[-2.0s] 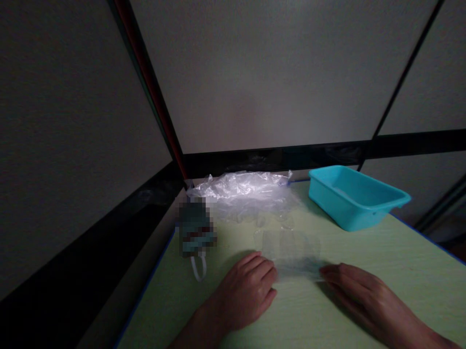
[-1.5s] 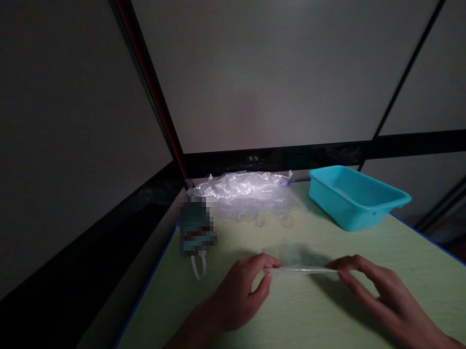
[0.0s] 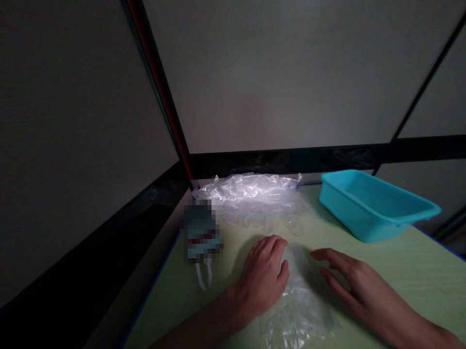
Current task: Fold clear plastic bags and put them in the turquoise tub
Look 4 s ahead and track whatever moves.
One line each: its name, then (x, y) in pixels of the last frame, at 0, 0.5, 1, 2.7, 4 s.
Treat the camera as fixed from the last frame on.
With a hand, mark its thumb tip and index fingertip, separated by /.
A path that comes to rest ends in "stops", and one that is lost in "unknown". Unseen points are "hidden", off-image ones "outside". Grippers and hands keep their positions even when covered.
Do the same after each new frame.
left hand: (283, 261)/(292, 249) (277, 266)/(284, 258) (315, 311)/(292, 255) (274, 253)/(277, 272) (274, 253)/(277, 270)
right hand: (321, 275)/(311, 265) (303, 298)/(291, 252) (302, 301)/(290, 254) unknown

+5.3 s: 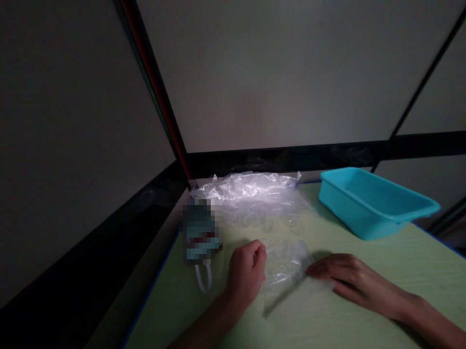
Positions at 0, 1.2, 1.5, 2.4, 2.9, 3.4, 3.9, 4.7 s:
clear plastic bag: (291, 276) (285, 257) (286, 257) (284, 254) (286, 257) (281, 255) stops
left hand: (263, 248)/(265, 265) (261, 246)/(258, 244) (260, 246)/(258, 244) (257, 243)/(253, 235) (254, 246)/(255, 235) (319, 324)/(315, 269) (317, 320)/(311, 267) (321, 326)/(317, 275)
right hand: (324, 283)/(307, 279) (312, 253)/(308, 236) (312, 254)/(307, 236) (315, 253)/(305, 230) (314, 256)/(305, 240) (316, 263)/(308, 255) (316, 260)/(308, 253) (316, 258)/(309, 252)

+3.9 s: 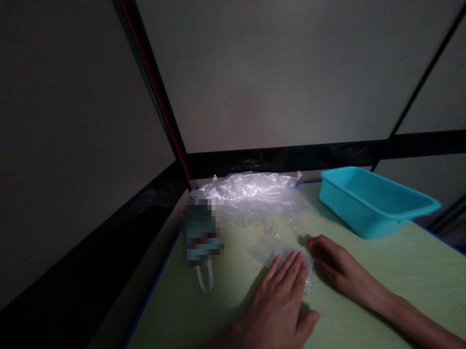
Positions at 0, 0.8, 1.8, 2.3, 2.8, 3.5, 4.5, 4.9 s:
clear plastic bag: (281, 255) (281, 256) (287, 263) (286, 261) (285, 262) (290, 267) stops
left hand: (319, 319)/(311, 266) (323, 325)/(318, 274) (290, 281)/(288, 249) (273, 269)/(270, 237) (259, 273)/(269, 233) (272, 265)/(273, 232) unknown
right hand: (317, 260)/(309, 253) (316, 257)/(309, 251) (314, 257)/(308, 251) (314, 256)/(313, 262) (313, 255)/(319, 269) (317, 281)/(323, 291) (320, 288)/(309, 287) (316, 286)/(301, 279)

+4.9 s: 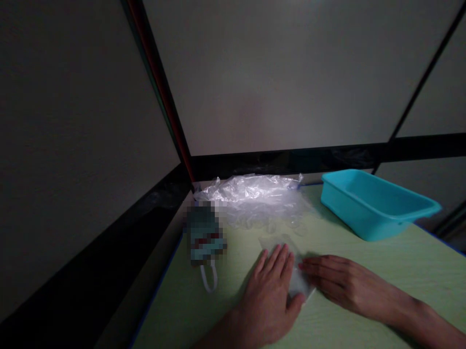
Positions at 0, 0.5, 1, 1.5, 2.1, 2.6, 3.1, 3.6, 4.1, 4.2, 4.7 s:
clear plastic bag: (295, 269) (296, 267) (292, 250) (286, 249) (281, 253) (281, 254) (288, 260) (286, 259) (287, 259) (287, 259) (288, 253)
left hand: (304, 298)/(297, 256) (282, 270)/(292, 269) (275, 265)/(275, 245) (277, 263)/(263, 234) (276, 263)/(267, 238) (272, 256)/(268, 244) (293, 278)/(287, 246) unknown
right hand: (318, 287)/(303, 280) (323, 286)/(306, 282) (300, 238)/(305, 248) (296, 234)/(294, 232) (284, 279)/(273, 242) unknown

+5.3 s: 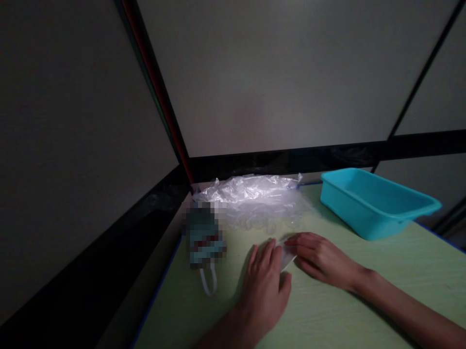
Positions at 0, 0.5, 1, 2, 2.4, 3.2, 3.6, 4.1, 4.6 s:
clear plastic bag: (287, 256) (292, 252) (291, 253) (302, 229) (282, 247) (292, 264) (293, 272) (292, 261) (292, 258)
left hand: (286, 274)/(285, 250) (287, 256)/(286, 254) (287, 252)/(283, 249) (289, 257)/(284, 253) (277, 243)/(284, 245) (279, 249)/(292, 245) (282, 255)/(299, 254) (289, 267)/(301, 257) (288, 267)/(302, 261)
right hand: (296, 258)/(288, 258) (295, 243)/(294, 243) (294, 249)/(283, 238) (309, 227)/(299, 219) (293, 274)/(276, 263) (295, 256)/(281, 238) (293, 265)/(278, 247) (296, 254)/(281, 233) (295, 254)/(282, 245)

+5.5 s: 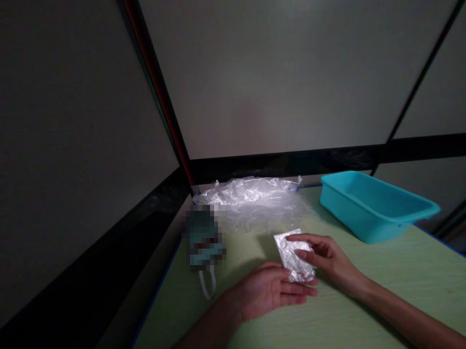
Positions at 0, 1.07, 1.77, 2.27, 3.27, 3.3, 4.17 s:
clear plastic bag: (295, 255) (401, 180) (411, 195) (375, 242) (351, 255) (351, 255) (348, 245)
turquoise plastic tub: (374, 207) (375, 205) (393, 210) (392, 246) (401, 252) stops
left hand: (292, 271)/(307, 274) (345, 196)/(344, 197) (351, 207)/(354, 207) (341, 245)/(342, 236) (344, 253)/(350, 247) stops
right hand: (296, 251)/(286, 241) (408, 174)/(388, 167) (414, 188)/(391, 182) (378, 238)/(357, 239) (358, 249)/(352, 258) (357, 247)/(350, 255) (362, 238)/(342, 223)

